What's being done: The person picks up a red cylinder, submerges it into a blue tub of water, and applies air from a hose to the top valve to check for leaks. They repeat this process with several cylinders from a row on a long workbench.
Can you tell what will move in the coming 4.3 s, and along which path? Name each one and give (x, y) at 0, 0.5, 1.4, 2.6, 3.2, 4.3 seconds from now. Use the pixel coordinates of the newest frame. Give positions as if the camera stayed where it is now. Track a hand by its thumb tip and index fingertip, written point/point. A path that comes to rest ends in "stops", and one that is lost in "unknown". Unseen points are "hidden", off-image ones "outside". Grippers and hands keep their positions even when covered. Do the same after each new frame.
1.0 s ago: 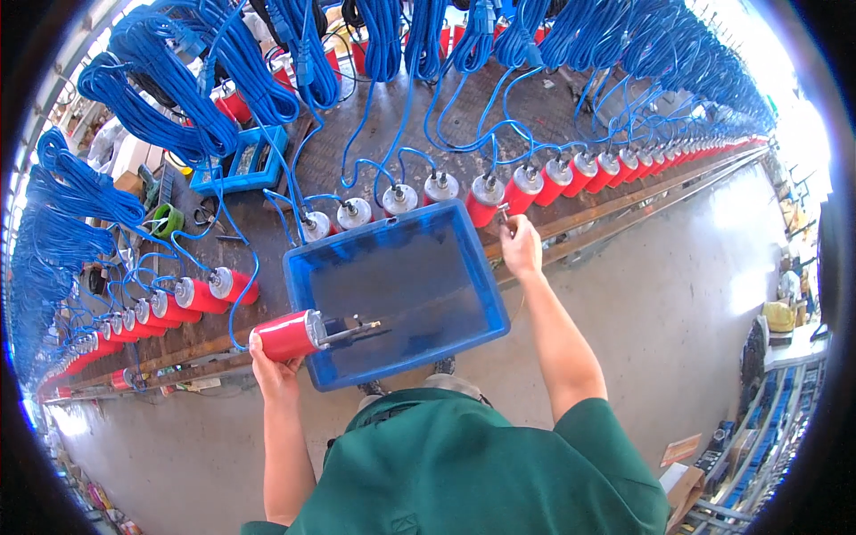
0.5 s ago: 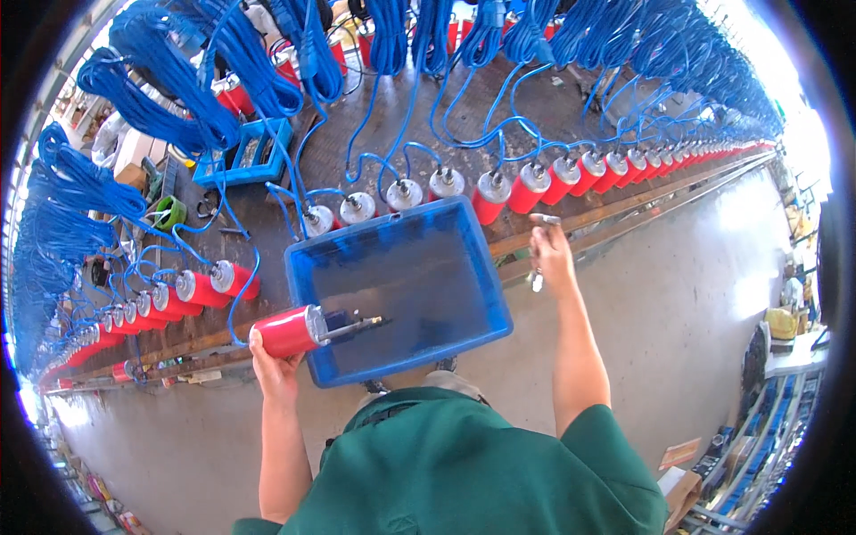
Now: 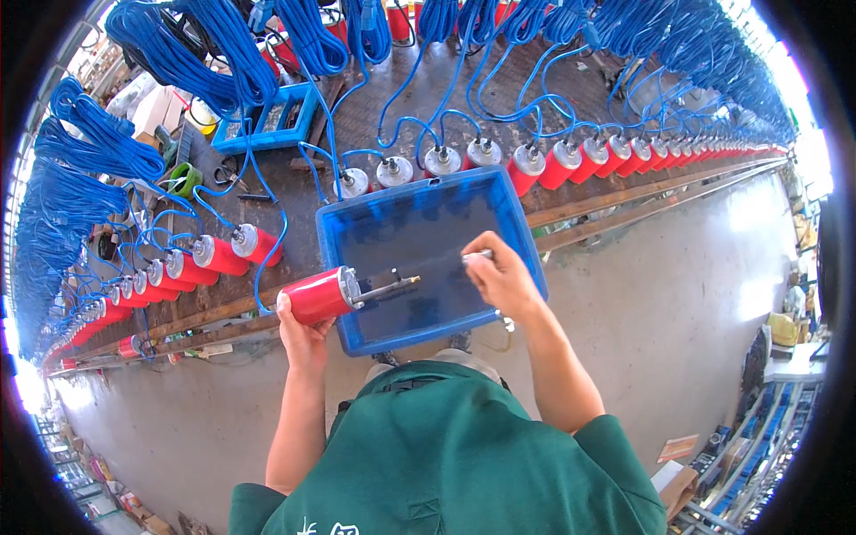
red cylinder with metal cap and blue cord: (320, 296) (321, 294) (340, 284) (396, 263) stops
air hose with metal nozzle: (480, 259) (428, 279) (621, 165) (543, 195) (548, 205) (548, 205)
left hand: (279, 295)/(300, 286) (281, 295)/(304, 285) (315, 283)/(297, 279) (388, 286)/(375, 275) (389, 310)/(387, 297) (392, 305)/(389, 296)
right hand: (467, 258)/(466, 257) (427, 266)/(417, 269) (608, 173)/(601, 157) (552, 227)/(550, 208) (546, 234)/(554, 220) (535, 254)/(538, 234)

